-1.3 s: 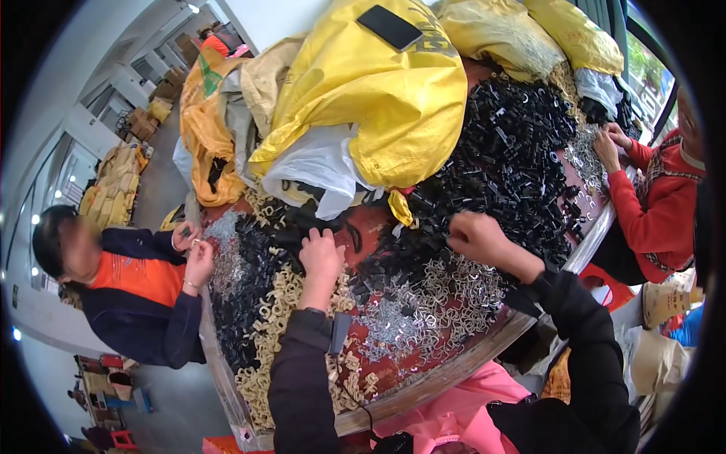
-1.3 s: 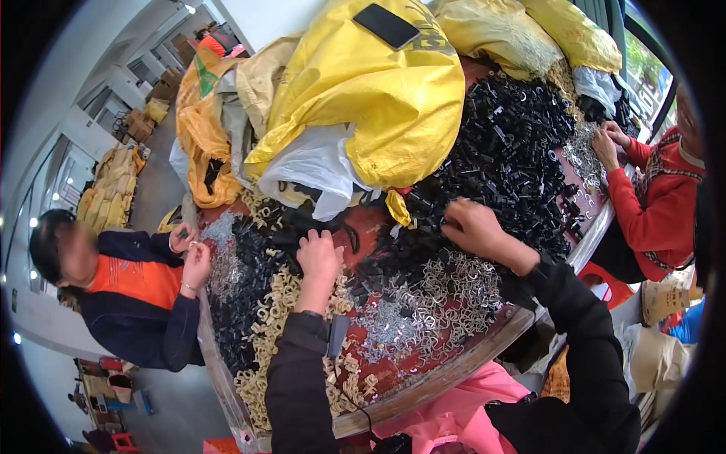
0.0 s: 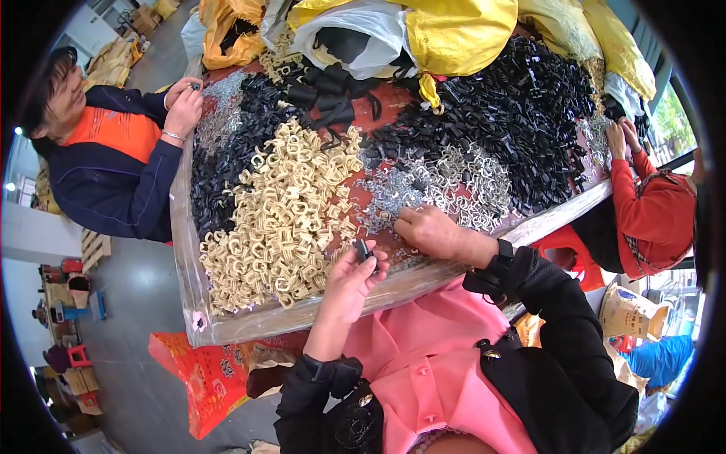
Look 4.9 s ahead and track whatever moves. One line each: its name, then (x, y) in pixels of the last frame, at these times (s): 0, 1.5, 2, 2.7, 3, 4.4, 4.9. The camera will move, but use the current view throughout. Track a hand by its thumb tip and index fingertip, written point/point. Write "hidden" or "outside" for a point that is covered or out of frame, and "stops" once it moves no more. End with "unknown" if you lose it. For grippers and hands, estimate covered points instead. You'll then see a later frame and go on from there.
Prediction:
black plastic inner core: (362, 251) (392, 259) (414, 273) (422, 268) (424, 262) (418, 256) (418, 257)
left hand: (369, 258)/(372, 243) (386, 269)/(393, 255) (401, 273)/(410, 262) (415, 281)/(422, 270) (416, 272)/(422, 263) (410, 264)/(417, 255) (411, 266)/(417, 254)
right hand: (406, 237)/(407, 231) (437, 247)/(442, 245) (428, 277)/(427, 268) (431, 281)/(430, 274) (478, 203)/(481, 197) (479, 198)/(484, 200) (468, 205)/(469, 213)

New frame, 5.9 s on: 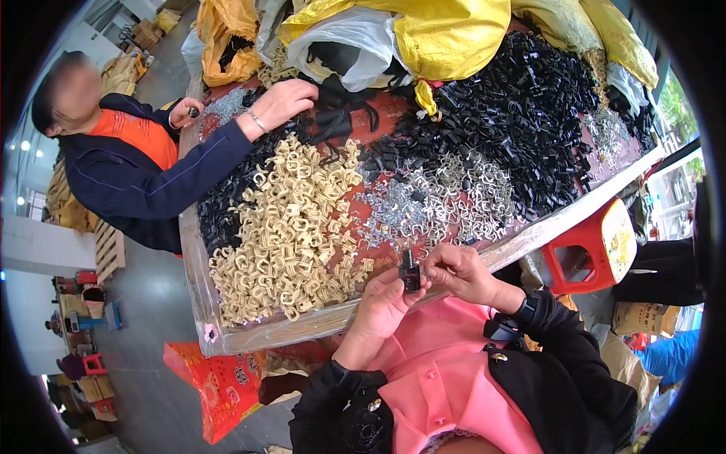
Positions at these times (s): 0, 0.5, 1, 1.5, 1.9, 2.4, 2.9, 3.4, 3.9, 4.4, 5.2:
black plastic inner core: (410, 272) (414, 275) (421, 272) (426, 275) (416, 280) (383, 272) (386, 273) (358, 284) (342, 278) (344, 268) (367, 265)
beige plastic latch ring: hidden hidden hidden hidden hidden hidden hidden hidden hidden (363, 266) (397, 267)
left hand: (396, 282)/(411, 265) (403, 285)/(416, 270) (414, 284)/(424, 272) (419, 287)/(427, 272) (408, 290)/(417, 278) (378, 282)/(384, 270) (380, 282)/(387, 271) (353, 296)/(359, 283) (339, 290)/(345, 280) (340, 282)/(341, 269) (363, 277)/(370, 264)
right hand: (430, 269)/(434, 268) (430, 280)/(437, 273) (431, 282)/(436, 275) (437, 291)/(440, 283) (428, 281)/(434, 270) (470, 174)/(475, 170) (474, 189)/(474, 194) (398, 229)/(400, 232) (360, 240)/(362, 235) (363, 252)/(366, 256) (382, 250)/(382, 262)

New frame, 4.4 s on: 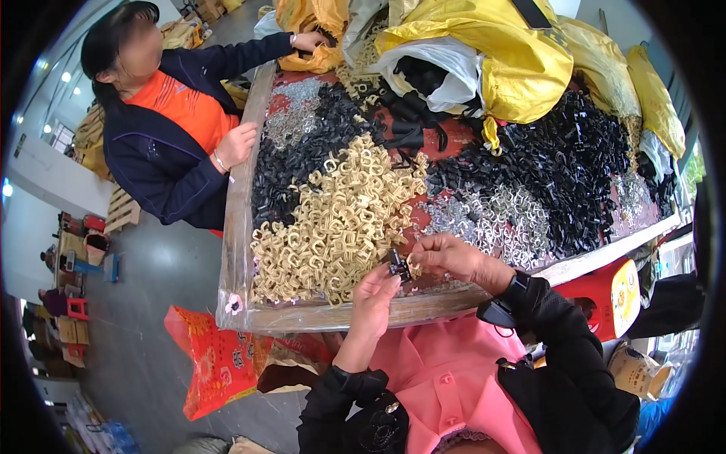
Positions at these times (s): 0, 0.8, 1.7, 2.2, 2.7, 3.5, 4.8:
black plastic inner core: (399, 267) (425, 267) (431, 269) (430, 262) (416, 261) (442, 265) (356, 233)
beige plastic latch ring: (415, 269) (447, 275) (434, 280) (432, 272) (416, 272) (438, 276) (355, 242)
small black plastic button: (474, 217) (474, 217) (474, 217) (474, 217) (468, 236) (454, 273) hidden
left hand: (393, 279)/(396, 267) (420, 277)/(427, 267) (423, 284)/(426, 272) (426, 271)/(432, 265) (411, 270)/(416, 261) (435, 277)/(437, 263) (351, 241)/(357, 232)
right hand: (418, 257)/(420, 261) (437, 257)/(434, 269) (446, 274)/(438, 274) (454, 257)/(454, 246) (474, 221)/(477, 214) (460, 278)/(457, 276) (451, 194)/(451, 184)

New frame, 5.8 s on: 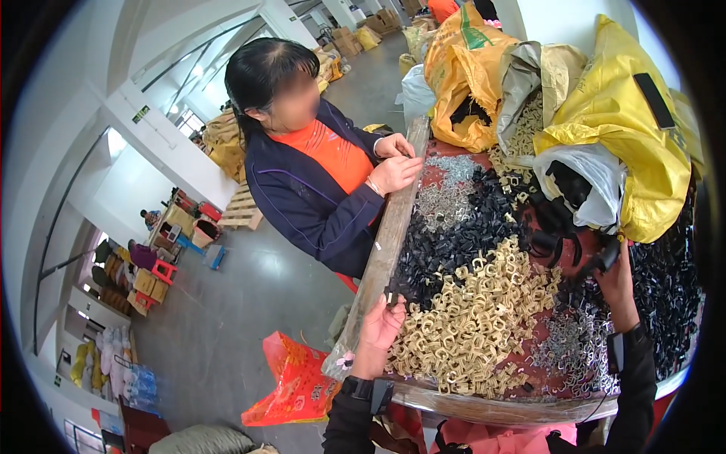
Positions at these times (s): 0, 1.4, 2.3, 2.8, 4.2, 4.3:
black plastic inner core: (394, 291) (397, 273) (420, 282) (515, 364) (466, 320) (487, 333)
black umbrella handle with strap: (606, 257) (589, 310) (586, 315) (554, 367) (578, 372) (579, 373)
beige plastic latch ring: hidden (392, 279) (414, 288) (507, 365) (460, 327) (480, 339)
left hand: (383, 297)/(392, 293) (385, 276)/(393, 275) (409, 286)/(411, 282) (505, 364)/(511, 354) (450, 322)/(464, 315) (471, 335)/(485, 327)
right hand: (616, 245)/(606, 248) (594, 298)/(588, 300) (580, 319)/(582, 309) (547, 381)/(554, 355) (569, 384)/(572, 364) (570, 387)/(573, 366)

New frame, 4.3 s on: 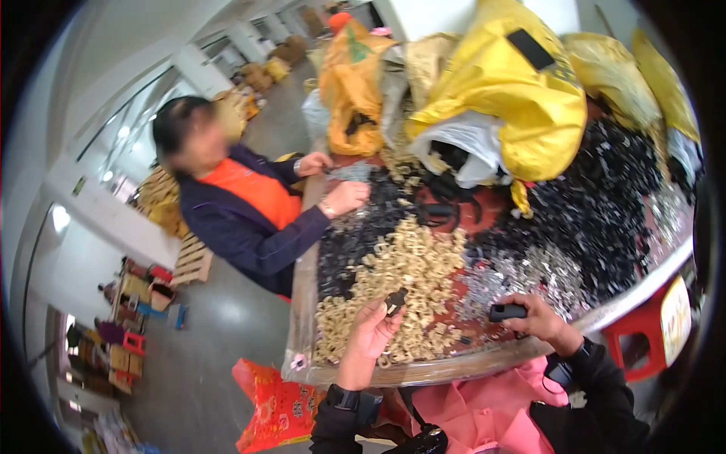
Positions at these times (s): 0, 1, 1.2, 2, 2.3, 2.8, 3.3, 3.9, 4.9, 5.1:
black plastic inner core: (396, 301) (576, 333) (573, 335) hidden hidden hidden hidden hidden hidden hidden
black umbrella handle with strap: (508, 312) (598, 345) (593, 345) (575, 355) (576, 341) (579, 358) (626, 349) (581, 349) (595, 355) (597, 364)
left hand: (380, 305)/(394, 296) (576, 335)/(578, 330) (573, 337)/(575, 334) (571, 350)/(572, 344) (567, 334)/(570, 316) (575, 346)/(581, 314) (577, 337)/(578, 324) (568, 349)/(577, 335) (544, 349)/(549, 334) (515, 342)/(519, 329)
right hand: (503, 327)/(500, 308) (591, 356)/(600, 331) (587, 358)/(595, 331) (571, 366)/(578, 340) (571, 354)/(581, 328) (568, 380)/(578, 338) (615, 354)/(625, 333) (581, 361)/(581, 342) (617, 326)/(587, 332) (601, 354)/(587, 353)

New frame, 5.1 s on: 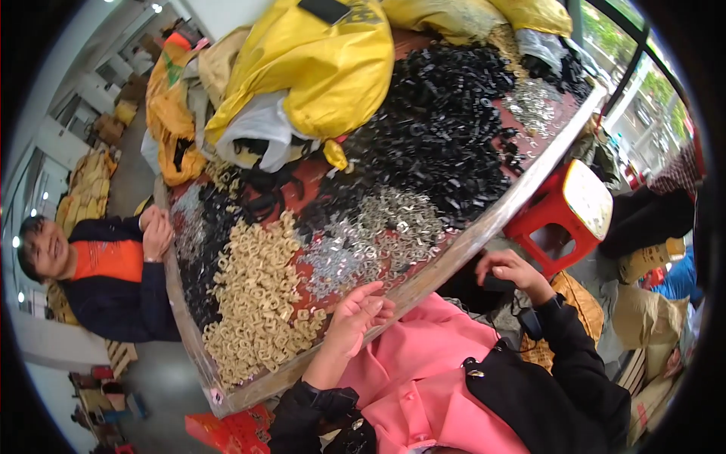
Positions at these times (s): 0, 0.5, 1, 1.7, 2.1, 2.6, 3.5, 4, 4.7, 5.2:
black umbrella handle with strap: (499, 281) (476, 282) (488, 282) (465, 290) (453, 287) hidden hidden hidden hidden hidden
black plastic inner core: hidden hidden hidden hidden hidden (248, 229) (324, 304) (338, 293) (332, 300) (324, 314)
left hand: (378, 301)/(381, 284) (344, 310)/(349, 294) unknown
right hand: (497, 272)/(483, 274) (498, 248)/(454, 261) (501, 248)/(466, 262) (471, 306)/(454, 287) (455, 299)/(440, 280) (378, 293)/(370, 284) (355, 292)/(356, 290) (357, 282)/(360, 284) (367, 287)/(364, 281) (376, 281)/(371, 277)

